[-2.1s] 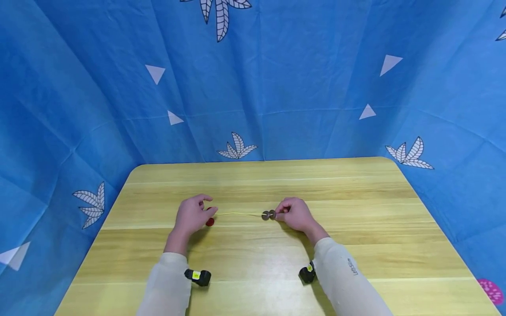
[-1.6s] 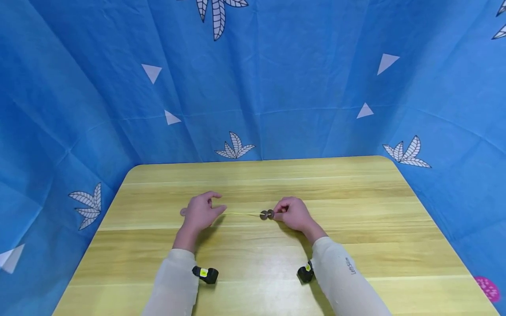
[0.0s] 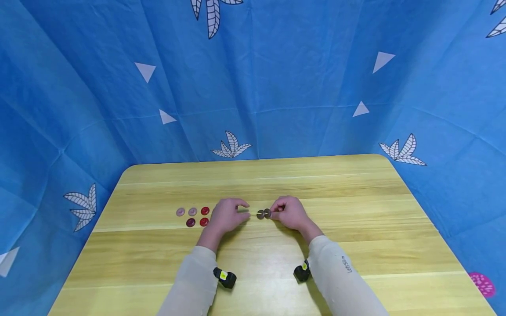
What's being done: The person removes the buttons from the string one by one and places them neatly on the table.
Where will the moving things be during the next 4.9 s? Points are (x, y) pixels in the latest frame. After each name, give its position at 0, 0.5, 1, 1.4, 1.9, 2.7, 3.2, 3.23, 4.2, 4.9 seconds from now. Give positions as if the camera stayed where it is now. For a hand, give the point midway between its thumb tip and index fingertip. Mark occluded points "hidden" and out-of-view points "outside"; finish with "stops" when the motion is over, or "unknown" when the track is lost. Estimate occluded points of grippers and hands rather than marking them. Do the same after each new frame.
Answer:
dark brown button: (260, 214) (260, 214) (260, 214) (260, 213) (261, 213) (258, 213) (250, 212) (250, 212) (238, 210) (225, 208)
yellow string: (253, 214) (249, 213) (251, 212) (256, 212) (254, 211) (254, 212) (257, 214) (257, 214) (248, 212) (242, 210)
left hand: (252, 210) (257, 213) (257, 212) (257, 211) (264, 211) (263, 213) (256, 213) (256, 213) (243, 211) (231, 209)

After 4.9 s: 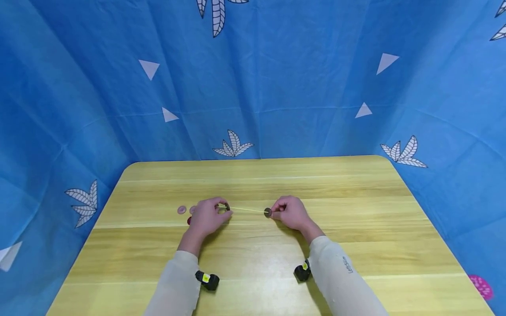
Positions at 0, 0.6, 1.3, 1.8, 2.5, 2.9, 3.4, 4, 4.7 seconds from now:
dark brown button: (227, 207) (218, 206) (206, 208) (193, 210) (178, 216) (175, 218) (179, 220) stops
left hand: (233, 207) (223, 207) (210, 209) (199, 211) (183, 216) stops

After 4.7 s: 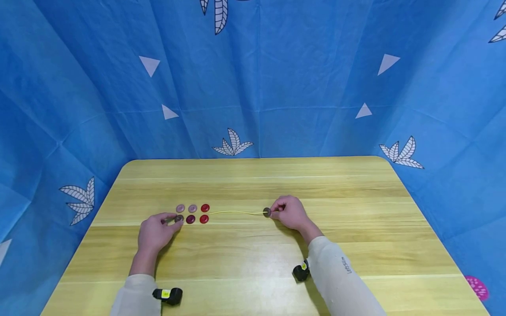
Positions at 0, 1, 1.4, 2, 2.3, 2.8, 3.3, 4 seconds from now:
yellow string: (239, 212) (239, 212) (239, 212) (239, 212) (239, 212) (242, 212) (250, 213) (257, 213)
left hand: (182, 218) (182, 209) (192, 202) (209, 194) (217, 193) (232, 194) (242, 198) (253, 204)

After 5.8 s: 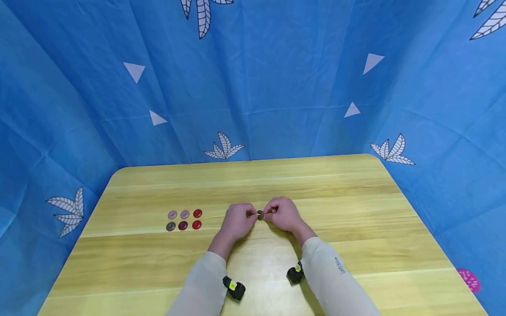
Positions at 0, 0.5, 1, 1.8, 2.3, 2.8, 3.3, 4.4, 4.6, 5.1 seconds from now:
dark brown button: (260, 215) (260, 214) (260, 214) (251, 215) (242, 213) (231, 211) (221, 210) (201, 210) (198, 211) (195, 214)
yellow string: (256, 214) (254, 213) (254, 215) (258, 216) (252, 216) (245, 213) (239, 213) (232, 213) (231, 214) (231, 218)
left hand: (259, 215) (260, 214) (263, 215) (254, 216) (246, 214) (235, 211) (226, 209) (206, 211) (203, 212) (199, 216)

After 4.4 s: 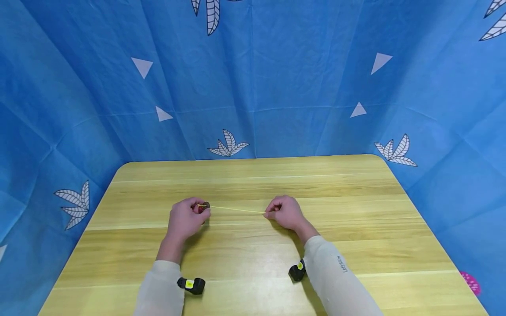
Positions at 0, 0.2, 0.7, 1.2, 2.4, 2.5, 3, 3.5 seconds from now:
dark brown button: (206, 205) (203, 206) (200, 209) (195, 220) (198, 230) stops
left hand: (210, 207) (208, 207) (203, 211) (198, 222) (203, 230) stops

